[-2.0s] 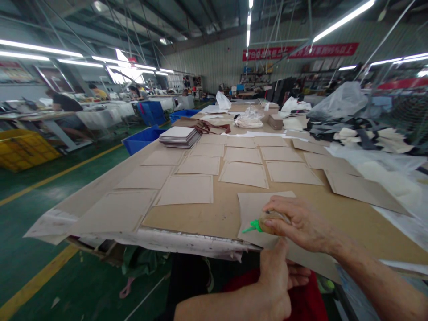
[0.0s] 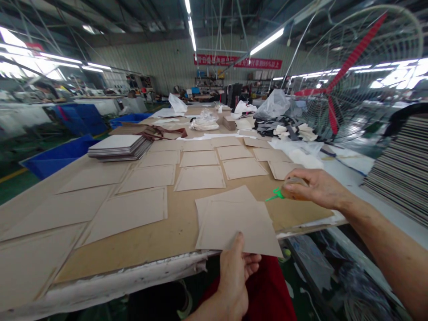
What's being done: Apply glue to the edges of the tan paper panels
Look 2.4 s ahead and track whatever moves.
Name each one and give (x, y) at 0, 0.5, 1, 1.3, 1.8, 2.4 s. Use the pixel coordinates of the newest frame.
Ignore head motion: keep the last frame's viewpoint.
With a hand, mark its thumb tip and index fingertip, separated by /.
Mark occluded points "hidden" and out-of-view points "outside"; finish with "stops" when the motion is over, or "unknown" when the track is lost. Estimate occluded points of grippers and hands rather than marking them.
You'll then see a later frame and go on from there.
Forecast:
glue bottle with green nozzle: (294, 187) (302, 223) (304, 219) (311, 228) (324, 248) (307, 221)
right hand: (287, 187)/(286, 187) (293, 221)/(292, 221) (296, 219)/(294, 216) (301, 228)/(296, 224) (316, 250)/(306, 241) (299, 220)/(294, 213)

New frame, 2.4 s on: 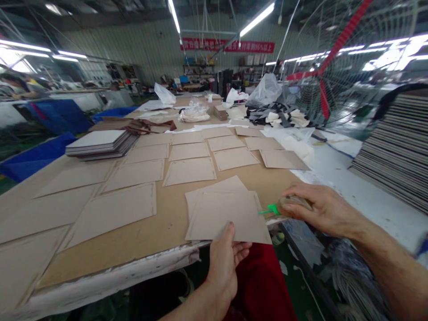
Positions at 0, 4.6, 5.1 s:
glue bottle with green nozzle: (294, 206) (302, 217) (223, 219)
tan paper panel: (227, 217) (288, 192) (288, 192)
tan paper panel: (219, 185) (230, 224) (229, 216)
left hand: (234, 225)/(238, 229) (220, 237)/(227, 238) (224, 229)/(234, 234)
right hand: (286, 206)/(282, 200) (305, 209)/(302, 198) (219, 219)/(215, 210)

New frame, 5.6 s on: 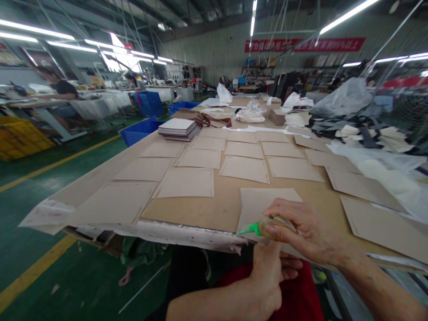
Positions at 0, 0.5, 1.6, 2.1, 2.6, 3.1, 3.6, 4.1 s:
glue bottle with green nozzle: (278, 227) (276, 201) (314, 189) (304, 187) (344, 196) (373, 237) (372, 233) (403, 269)
right hand: (269, 226)/(266, 223) (269, 198)/(267, 198) (303, 186)/(311, 188) (298, 186)/(302, 187) (334, 193)/(338, 194) (359, 229)/(360, 232) (355, 224)/(353, 224) (383, 260)/(377, 259)

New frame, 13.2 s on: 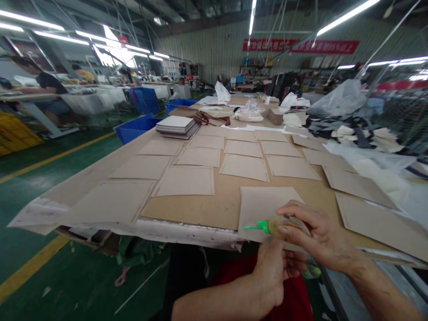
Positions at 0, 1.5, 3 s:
glue bottle with green nozzle: (289, 228) (270, 186) (281, 180)
tan paper panel: (274, 214) (282, 221) (279, 220)
right hand: (285, 227)/(278, 218) (262, 186)/(268, 189) (273, 179)/(280, 181)

